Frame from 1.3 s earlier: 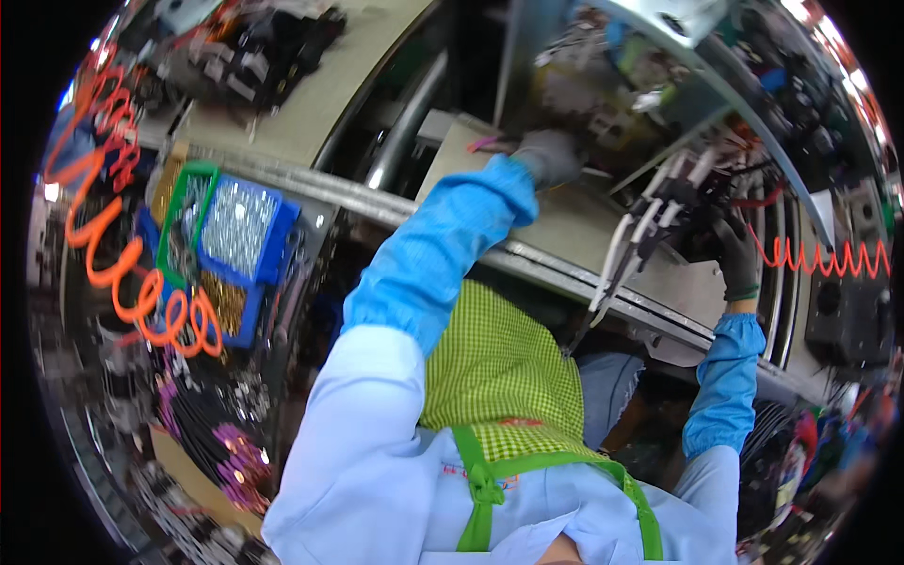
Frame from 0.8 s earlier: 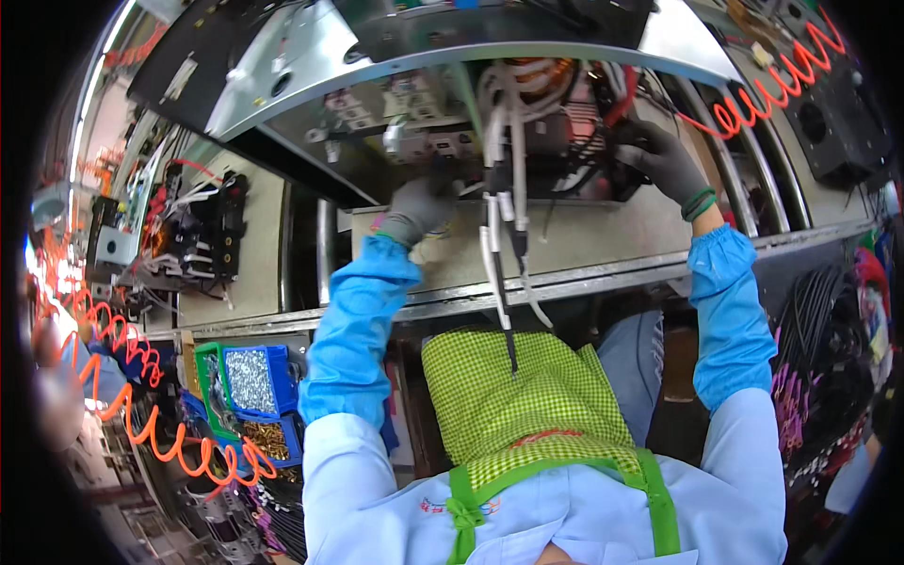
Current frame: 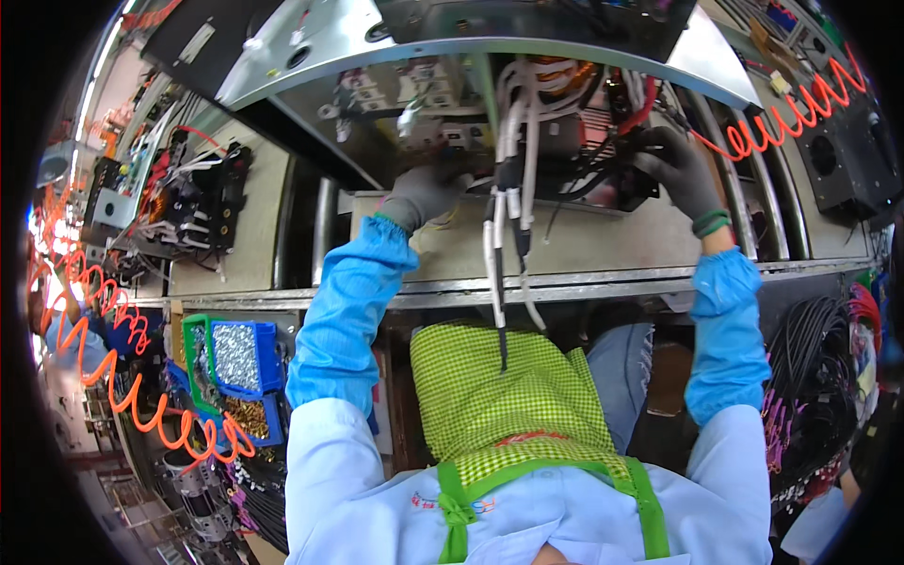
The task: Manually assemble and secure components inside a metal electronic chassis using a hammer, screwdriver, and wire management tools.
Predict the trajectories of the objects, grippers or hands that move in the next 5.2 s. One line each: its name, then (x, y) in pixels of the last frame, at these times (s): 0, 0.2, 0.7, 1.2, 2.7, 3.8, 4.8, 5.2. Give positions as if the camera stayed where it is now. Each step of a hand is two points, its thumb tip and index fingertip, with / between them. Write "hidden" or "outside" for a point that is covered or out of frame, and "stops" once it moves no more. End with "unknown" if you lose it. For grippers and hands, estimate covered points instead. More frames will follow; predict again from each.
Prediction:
left hand: (466, 179)/(467, 169) (461, 180)/(458, 174) (479, 173)/(477, 166) (475, 184)/(466, 174) (520, 153)/(515, 156) (496, 150)/(490, 137) (491, 261)/(472, 249) (266, 448)/(260, 449)
right hand: (645, 154)/(639, 142) (634, 168)/(633, 151) (646, 142)/(636, 136) (598, 200)/(601, 159) (573, 189)/(562, 164) (560, 181)/(553, 149) (583, 203)/(572, 173) (677, 310)/(675, 290)

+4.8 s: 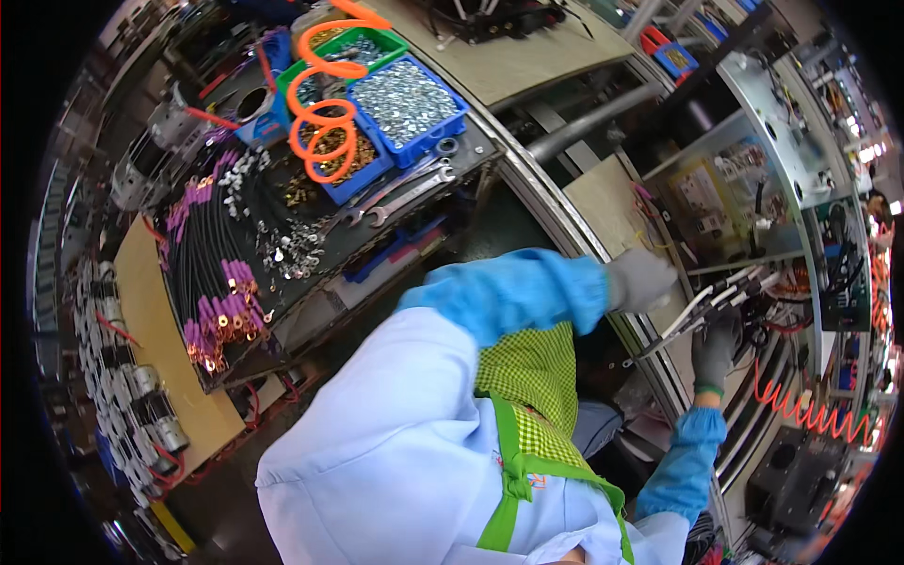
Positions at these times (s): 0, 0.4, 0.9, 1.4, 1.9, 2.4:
small white cylindrical part: hidden hidden hidden hidden (556, 228) (615, 265)
left hand: (663, 299)/(658, 280) (305, 186)/(293, 180) (304, 173)/(299, 154) (225, 163)/(225, 158) (567, 222)/(573, 208) (626, 266)/(627, 259)
right hand: (701, 329)/(714, 310) (680, 432)/(687, 421) (685, 431)/(695, 427) (759, 362)/(767, 358) (756, 323)/(765, 324) (753, 344)/(754, 342)

